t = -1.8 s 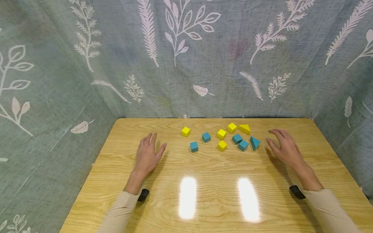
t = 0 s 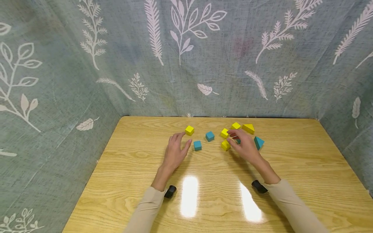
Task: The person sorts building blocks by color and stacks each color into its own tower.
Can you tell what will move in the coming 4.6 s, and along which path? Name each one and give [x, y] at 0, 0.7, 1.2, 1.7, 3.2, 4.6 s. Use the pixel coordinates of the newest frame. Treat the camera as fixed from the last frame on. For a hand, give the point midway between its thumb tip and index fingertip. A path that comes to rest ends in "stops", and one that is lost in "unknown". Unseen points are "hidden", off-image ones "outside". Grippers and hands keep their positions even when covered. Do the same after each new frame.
teal cube block: [198, 146] [198, 146] [197, 145] [197, 149] [189, 162] [186, 165]
left hand: [184, 137] [192, 140] [194, 145] [193, 149] [186, 163] [182, 167]
right hand: [223, 136] [206, 140] [197, 144] [194, 149] [186, 164] [198, 143]

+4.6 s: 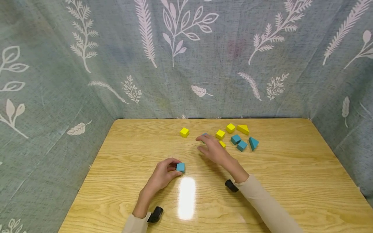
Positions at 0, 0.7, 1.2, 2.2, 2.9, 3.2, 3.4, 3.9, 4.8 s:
teal cube block: [205, 137] [205, 139] [203, 143] [193, 167] [188, 168] stops
right hand: [192, 145] [200, 140] [198, 144] [187, 168] [182, 169] [186, 166] [193, 160] [212, 152] [235, 146]

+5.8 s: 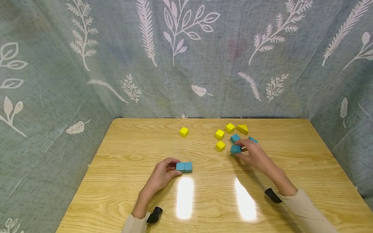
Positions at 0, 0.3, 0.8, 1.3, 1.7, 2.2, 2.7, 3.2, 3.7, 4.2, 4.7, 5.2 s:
teal cube block: [235, 150] [227, 152] [213, 155] [198, 158] [186, 162] [181, 164] stops
right hand: [232, 151] [224, 152] [210, 156] [194, 160] [182, 164] [177, 166] [176, 167] [190, 158] [207, 149] [223, 142] [230, 140] [230, 140]

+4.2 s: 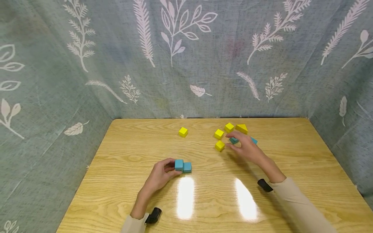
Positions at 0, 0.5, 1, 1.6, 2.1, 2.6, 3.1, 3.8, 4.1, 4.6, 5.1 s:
teal cube block: [234, 140] [234, 139] [234, 139] [231, 143] [220, 149] [207, 157] [193, 160] [187, 163] stops
right hand: [222, 142] [229, 140] [229, 140] [228, 144] [217, 152] [203, 160] [189, 163] [183, 166] [183, 166] [184, 166] [200, 158]

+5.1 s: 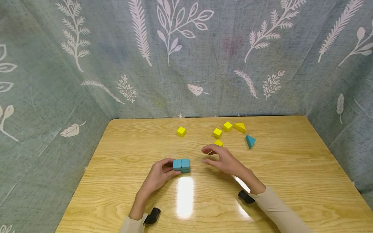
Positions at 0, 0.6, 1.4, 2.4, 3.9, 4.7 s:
teal triangular block: [250, 140] [250, 140] [250, 140] [245, 142] [206, 149] [184, 159]
right hand: [198, 157] [221, 147] [245, 138] [242, 142] [202, 150] [179, 160]

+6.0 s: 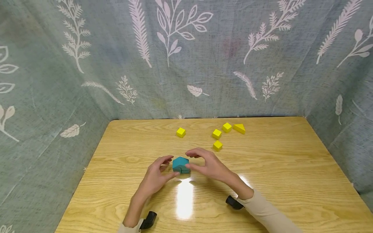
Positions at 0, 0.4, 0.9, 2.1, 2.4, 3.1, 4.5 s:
yellow cube block: [217, 146] [217, 146] [217, 146] [217, 146] [217, 146] [217, 146] [220, 160]
left hand: [171, 166] [174, 164] [188, 162] [214, 154] [215, 149] [213, 146] [217, 161]
right hand: [181, 161] [190, 160] [204, 159] [220, 147] [218, 145] [215, 145] [218, 160]

